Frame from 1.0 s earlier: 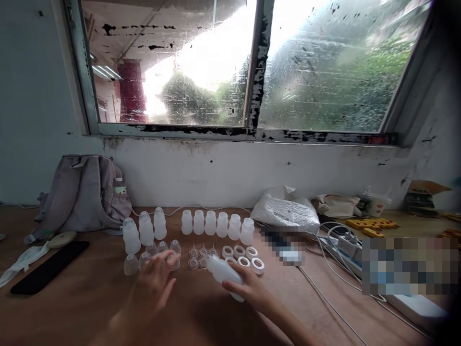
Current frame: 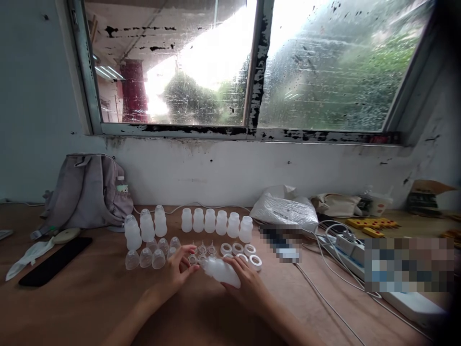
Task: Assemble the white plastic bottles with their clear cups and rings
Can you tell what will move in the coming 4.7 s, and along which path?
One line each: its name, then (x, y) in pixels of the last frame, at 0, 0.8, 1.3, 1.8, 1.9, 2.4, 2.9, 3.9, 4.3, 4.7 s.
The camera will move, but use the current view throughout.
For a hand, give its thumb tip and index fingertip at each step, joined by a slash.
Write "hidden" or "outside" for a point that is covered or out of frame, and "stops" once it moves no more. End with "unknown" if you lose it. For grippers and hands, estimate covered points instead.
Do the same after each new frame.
white plastic bottle: (224, 274) (228, 265) (225, 269) (181, 221) (176, 220) (176, 222) (177, 222) (174, 224) stops
white plastic ring: (209, 266) (197, 280) (197, 280) (198, 280) (198, 280) (198, 280) (198, 280) (209, 289) (205, 295) (215, 282)
clear silicone nipple: (202, 263) (196, 274) (197, 275) (198, 275) (198, 275) (198, 275) (198, 275) (205, 288) (202, 294) (182, 269)
left hand: (197, 265)/(198, 254) (195, 265)/(195, 276) (225, 259)/(224, 250) (181, 213)/(178, 214) (178, 211)/(175, 213) (177, 213)/(176, 214) (180, 212)/(179, 210) (203, 285)/(206, 281) (196, 290)/(206, 293) (184, 272)/(186, 264)
right hand: (227, 281)/(223, 261) (228, 266)/(226, 256) (222, 280)/(223, 256) (225, 276)/(224, 258) (224, 277)/(222, 262) (222, 284)/(219, 270) (221, 284)/(219, 272) (207, 300)/(205, 281) (205, 307)/(203, 286) (220, 294)/(214, 270)

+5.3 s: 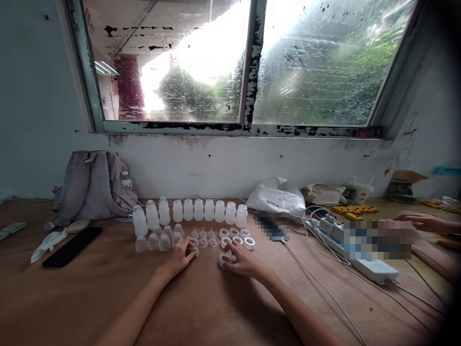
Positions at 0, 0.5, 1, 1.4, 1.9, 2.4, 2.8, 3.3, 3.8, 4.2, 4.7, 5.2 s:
white plastic bottle: (164, 214) (164, 214) (165, 216) (166, 217) (214, 226) (229, 241) (231, 244) (235, 246) (233, 244) (237, 234) (232, 241) (231, 238)
clear plastic cup: (164, 203) (164, 203) (170, 207) (177, 211) (188, 217) (208, 251) (212, 254) (216, 258) (214, 254) (199, 244) (146, 256) (151, 255)
white plastic ring: hidden hidden hidden hidden (198, 221) (217, 249) (220, 252) (223, 255) (221, 250) (224, 237) (219, 246) (217, 241)
clear silicone nipple: hidden hidden hidden hidden hidden hidden hidden hidden hidden (218, 238) (212, 248) (211, 243)
left hand: (195, 252)/(196, 244) (197, 253)/(197, 246) (174, 210)/(175, 203) (170, 201)/(169, 200) (190, 216)/(188, 211) (218, 257)/(212, 244) (213, 246)/(215, 264) (214, 250)/(218, 273) (220, 262)/(215, 248) (204, 251)/(198, 238) (151, 255)/(145, 249) (192, 250)/(189, 237)
right hand: (227, 263)/(225, 253) (233, 259)/(228, 253) (231, 258)/(229, 257) (230, 254)/(228, 253) (232, 235)/(225, 229) (237, 231)/(237, 236) (237, 233)/(237, 238) (241, 235)/(241, 241) (240, 230)/(238, 239) (249, 224)/(246, 234) (240, 229)/(241, 237) (242, 229)/(239, 236)

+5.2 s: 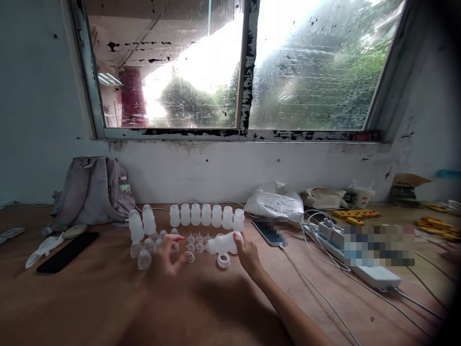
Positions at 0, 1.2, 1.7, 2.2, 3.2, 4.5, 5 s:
white plastic bottle: (226, 243) (230, 246) (231, 241) (224, 236) (209, 225) (166, 221) (165, 219)
white plastic ring: (212, 246) (215, 253) (215, 245) (210, 257) (207, 262) stops
clear silicone nipple: (205, 248) hidden (208, 245) (209, 250) (207, 257) stops
left hand: (185, 254)/(183, 241) (214, 253)/(218, 261) (206, 240)/(203, 255) (207, 241)/(204, 259) (202, 215)/(200, 217) (172, 209)/(168, 205) (208, 259)/(211, 256)

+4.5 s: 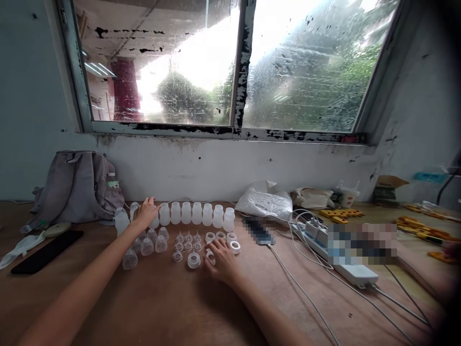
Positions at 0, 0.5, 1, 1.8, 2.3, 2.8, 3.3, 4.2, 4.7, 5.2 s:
white plastic bottle: (137, 222) (137, 222) (137, 222) (137, 222) (137, 222) (137, 222) (137, 222) (139, 222) (206, 242) (209, 254)
clear plastic cup: (135, 208) (135, 208) (135, 208) (135, 208) (135, 208) (135, 208) (135, 208) (139, 205) (181, 234) (189, 256)
white plastic ring: (194, 260) (196, 260) (199, 260) (193, 266) (220, 246) (224, 254) (224, 256) hidden hidden (223, 261)
white plastic ring: hidden hidden hidden hidden hidden hidden hidden hidden (189, 236) (195, 254)
clear silicone nipple: (194, 256) (195, 256) (195, 256) (178, 252) (187, 254) stops
left hand: (161, 206)/(157, 202) (196, 257)/(198, 254) (193, 256)/(198, 257) (182, 244)/(183, 238) (190, 257)/(191, 246) (190, 255)/(190, 244) (180, 256)/(184, 242) (142, 206)/(140, 200) (184, 236)/(180, 226) (200, 265)/(197, 252)
right hand: (206, 257)/(206, 251) (196, 266)/(197, 252) (197, 265)/(196, 251) (195, 272)/(194, 258) (218, 245)/(218, 237) (226, 258)/(225, 249) (225, 260)/(223, 249) (218, 244)/(216, 243) (216, 234)/(208, 233) (214, 237)/(214, 243)

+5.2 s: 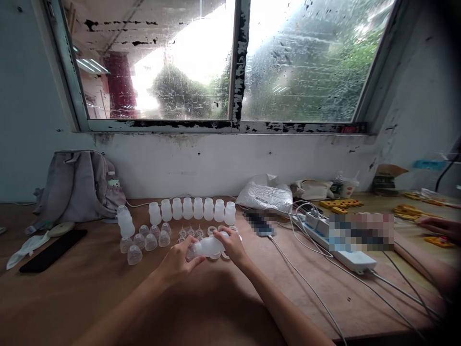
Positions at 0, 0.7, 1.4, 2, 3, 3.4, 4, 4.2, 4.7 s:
white plastic bottle: (212, 247) (205, 254) (217, 240) stops
clear plastic cup: (192, 250) (181, 262) (149, 251) hidden (147, 254) stops
white plastic ring: (198, 248) (190, 260) (203, 242) (201, 242) (202, 240) (201, 241) (202, 237) (202, 239) (196, 246)
left hand: (203, 258)/(200, 246) (191, 264)/(186, 261) (155, 256)/(150, 239) (162, 249)/(162, 240) (192, 243)/(194, 238) (194, 241)/(192, 244) (192, 241)/(192, 239) (192, 243)/(192, 247) (187, 242)/(188, 251)
right hand: (216, 231)/(216, 237) (208, 238)/(210, 244) (220, 230)/(221, 232) (218, 231)/(220, 233) (219, 235)/(222, 230) (219, 234)/(221, 230) (223, 228)/(223, 231) stops

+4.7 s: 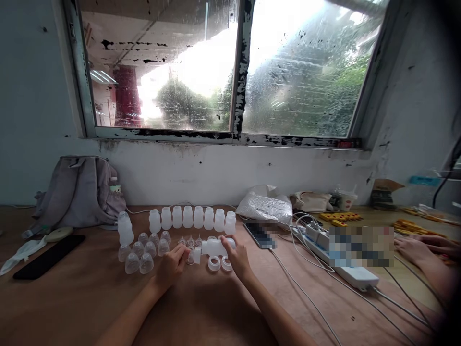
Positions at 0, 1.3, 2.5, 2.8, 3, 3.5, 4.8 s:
white plastic bottle: (217, 247) (217, 239) (143, 229) stops
white plastic ring: (197, 256) (203, 272) (203, 272) (203, 272) (204, 271) (202, 266) (200, 258)
clear silicone nipple: (191, 254) (203, 268) (203, 268) (203, 268) (204, 267) (200, 259) (189, 254)
left hand: (188, 251)/(189, 260) (215, 234)/(209, 227) (146, 220)/(144, 217) (145, 220)/(144, 217) (148, 218)/(144, 214) (195, 256)/(200, 258) (188, 258)/(187, 244)
right hand: (224, 238)/(223, 241) (227, 232)/(212, 242) (218, 239)/(215, 248) (208, 257)/(210, 261) (203, 271)/(203, 264) (205, 269)/(206, 268) (202, 263)/(199, 251)

